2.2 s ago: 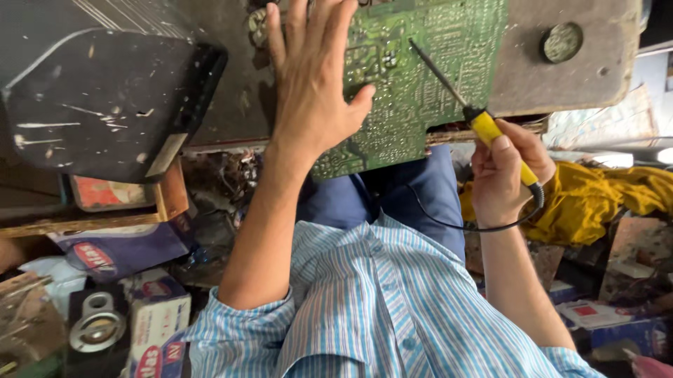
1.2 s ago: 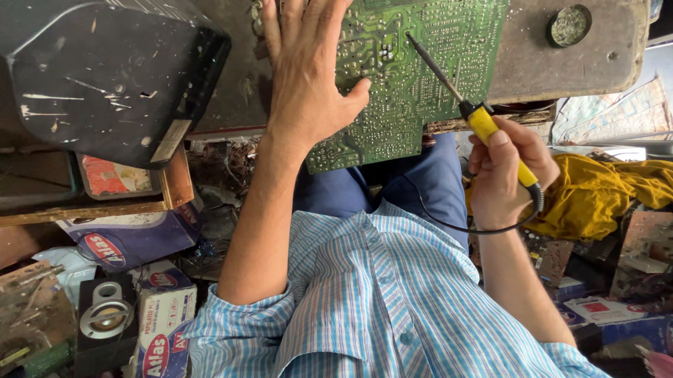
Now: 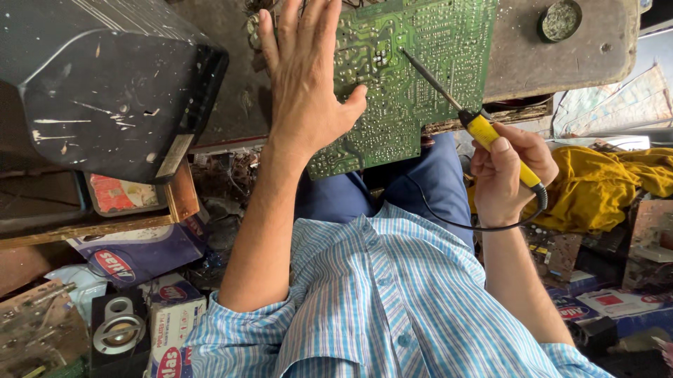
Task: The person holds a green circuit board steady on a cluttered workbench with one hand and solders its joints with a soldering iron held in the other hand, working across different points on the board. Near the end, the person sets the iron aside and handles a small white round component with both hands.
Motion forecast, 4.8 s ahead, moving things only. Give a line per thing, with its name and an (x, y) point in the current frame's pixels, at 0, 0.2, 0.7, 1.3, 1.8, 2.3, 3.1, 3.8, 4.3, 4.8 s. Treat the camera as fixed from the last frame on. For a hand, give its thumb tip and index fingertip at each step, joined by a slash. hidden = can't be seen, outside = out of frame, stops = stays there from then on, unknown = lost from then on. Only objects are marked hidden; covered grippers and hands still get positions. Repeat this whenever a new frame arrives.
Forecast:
yellow soldering iron: (476, 126) (474, 127) (460, 122) (553, 128) (505, 129) (448, 130) (439, 127) (562, 106) (574, 87) (449, 132)
left hand: (363, 84)/outside (360, 84)/outside (352, 77)/outside (339, 75)/outside (349, 81)/outside (335, 79)/outside (340, 78)/outside (359, 83)/(340, 9) (360, 84)/(338, 6) (343, 90)/(309, 3)
right hand: (505, 140)/(500, 131) (503, 140)/(496, 132) (485, 125)/(477, 115) (564, 142)/(568, 136) (533, 143)/(528, 141) (473, 142)/(473, 137) (460, 136)/(455, 134) (574, 102)/(568, 106) (595, 76)/(591, 77) (474, 146)/(472, 137)

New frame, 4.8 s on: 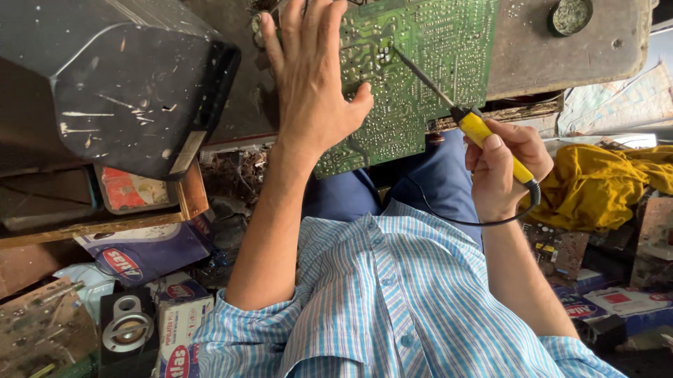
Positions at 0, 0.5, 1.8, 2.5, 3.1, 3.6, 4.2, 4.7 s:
yellow soldering iron: (470, 124) (469, 109) (610, 83) (506, 129) (466, 121) (463, 120) (650, 148) (620, 92)
left hand: (365, 83)/outside (350, 80)/outside (352, 77)/outside (346, 83)/outside (342, 85)/outside (344, 84)/outside (345, 88)/outside (350, 90)/(324, 9)
right hand: (496, 137)/(494, 129) (498, 115)/(487, 106) (630, 86)/(622, 88) (540, 141)/(530, 137) (495, 132)/(491, 123) (493, 123)/(477, 119) (590, 145)/(591, 141) (638, 97)/(632, 91)

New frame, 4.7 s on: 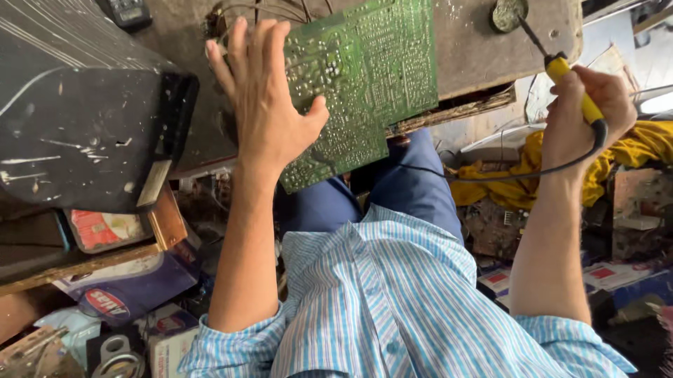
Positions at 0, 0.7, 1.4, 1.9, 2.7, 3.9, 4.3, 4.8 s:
yellow soldering iron: (559, 71) (443, 120) (439, 122) (434, 127) (551, 134) (448, 127) (441, 124) (430, 140)
left hand: (320, 95)/(285, 26) (322, 97)/(282, 22) (318, 97)/(278, 18) (319, 97)/(277, 18) (315, 99)/(275, 23) (317, 101)/(275, 20) stops
right hand: (575, 74)/(570, 69) (470, 129)/(467, 121) (464, 130)/(461, 124) (460, 134)/(453, 127) (585, 132)/(577, 128) (479, 139)/(479, 130) (471, 133)/(466, 127) (450, 150)/(455, 153)

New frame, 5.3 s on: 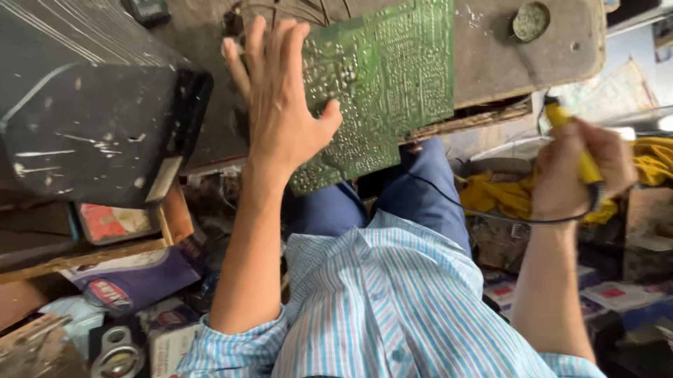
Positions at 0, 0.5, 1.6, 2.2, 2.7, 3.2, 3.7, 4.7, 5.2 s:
yellow soldering iron: (558, 119) (581, 75) (440, 133) (574, 160) (503, 131) (447, 121) (452, 112) (533, 117) (562, 117)
left hand: (335, 92)/(303, 20) (334, 99)/(302, 27) (333, 97)/(300, 18) (335, 100)/(306, 25) (337, 98)/(306, 28) (337, 99)/(305, 22) (337, 99)/(305, 19) (337, 93)/(297, 23) (199, 246)/(143, 252)
right hand: (577, 119)/(578, 133) (596, 77)/(590, 76) (465, 139)/(458, 135) (589, 165)/(589, 160) (530, 147)/(527, 140) (477, 130)/(472, 125) (481, 112)/(476, 118) (549, 131)/(548, 134) (578, 141)/(584, 125)

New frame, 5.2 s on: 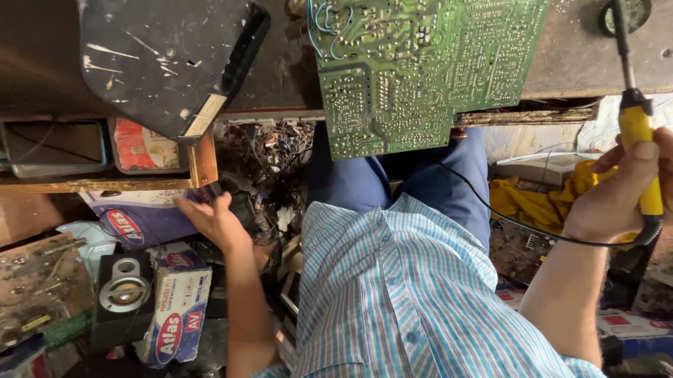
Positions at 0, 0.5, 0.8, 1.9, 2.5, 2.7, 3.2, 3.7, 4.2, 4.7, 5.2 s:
yellow soldering iron: (635, 122) (601, 132) (532, 122) (504, 119) (497, 123) (524, 135) (599, 129) (618, 221) (631, 252) (666, 238) (637, 236)
wooden drawer with tins: (110, 160) (107, 153) (135, 136) hidden hidden hidden hidden hidden hidden hidden hidden
worn wooden tool drawer: (475, 117) (475, 117) (475, 117) (475, 117) (475, 117) (475, 117) (475, 117) (475, 117) (489, 129) (495, 136) (477, 185)
left hand: (224, 191)/(169, 187) (204, 179)/(172, 179) (195, 140)/(142, 97) (406, 73)/outside (405, 75)/outside (403, 76)/outside (403, 81)/outside (428, 218)/(434, 198) (434, 162)/(425, 139) (426, 192)/(416, 141) (408, 234)/(414, 211)
right hand: (648, 150)/(656, 135) (613, 161)/(625, 153) (561, 135)/(555, 135) (529, 133)/(526, 127) (519, 140)/(515, 141) (549, 152)/(552, 155) (619, 143)/(618, 139) (620, 258)/(638, 240) (641, 288)/(649, 272) (672, 276)/outside (653, 267)/(624, 238)

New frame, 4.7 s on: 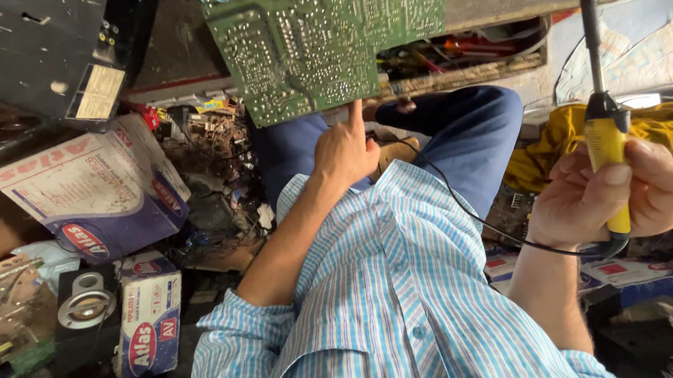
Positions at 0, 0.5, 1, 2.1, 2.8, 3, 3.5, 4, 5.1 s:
yellow soldering iron: (606, 132) (591, 150) outside (506, 55) (402, 71) (425, 69) outside outside (394, 40)
worn wooden tool drawer: (431, 69) (411, 120) (418, 92) (405, 102) (404, 82) stops
left hand: (369, 143)/(349, 88) (351, 189)/(354, 163) (236, 54)/(227, 45) (349, 154)/(353, 147) outside outside (449, 202)/(468, 174) (356, 133)/(362, 113) (297, 9)/outside
right hand: (616, 172)/(627, 157) (609, 179)/(579, 156) (629, 15)/(627, 2) (529, 89)/(533, 67) (402, 93)/(426, 82) (429, 101)/(452, 74) outside (475, 3)/outside (410, 52)/(416, 41)

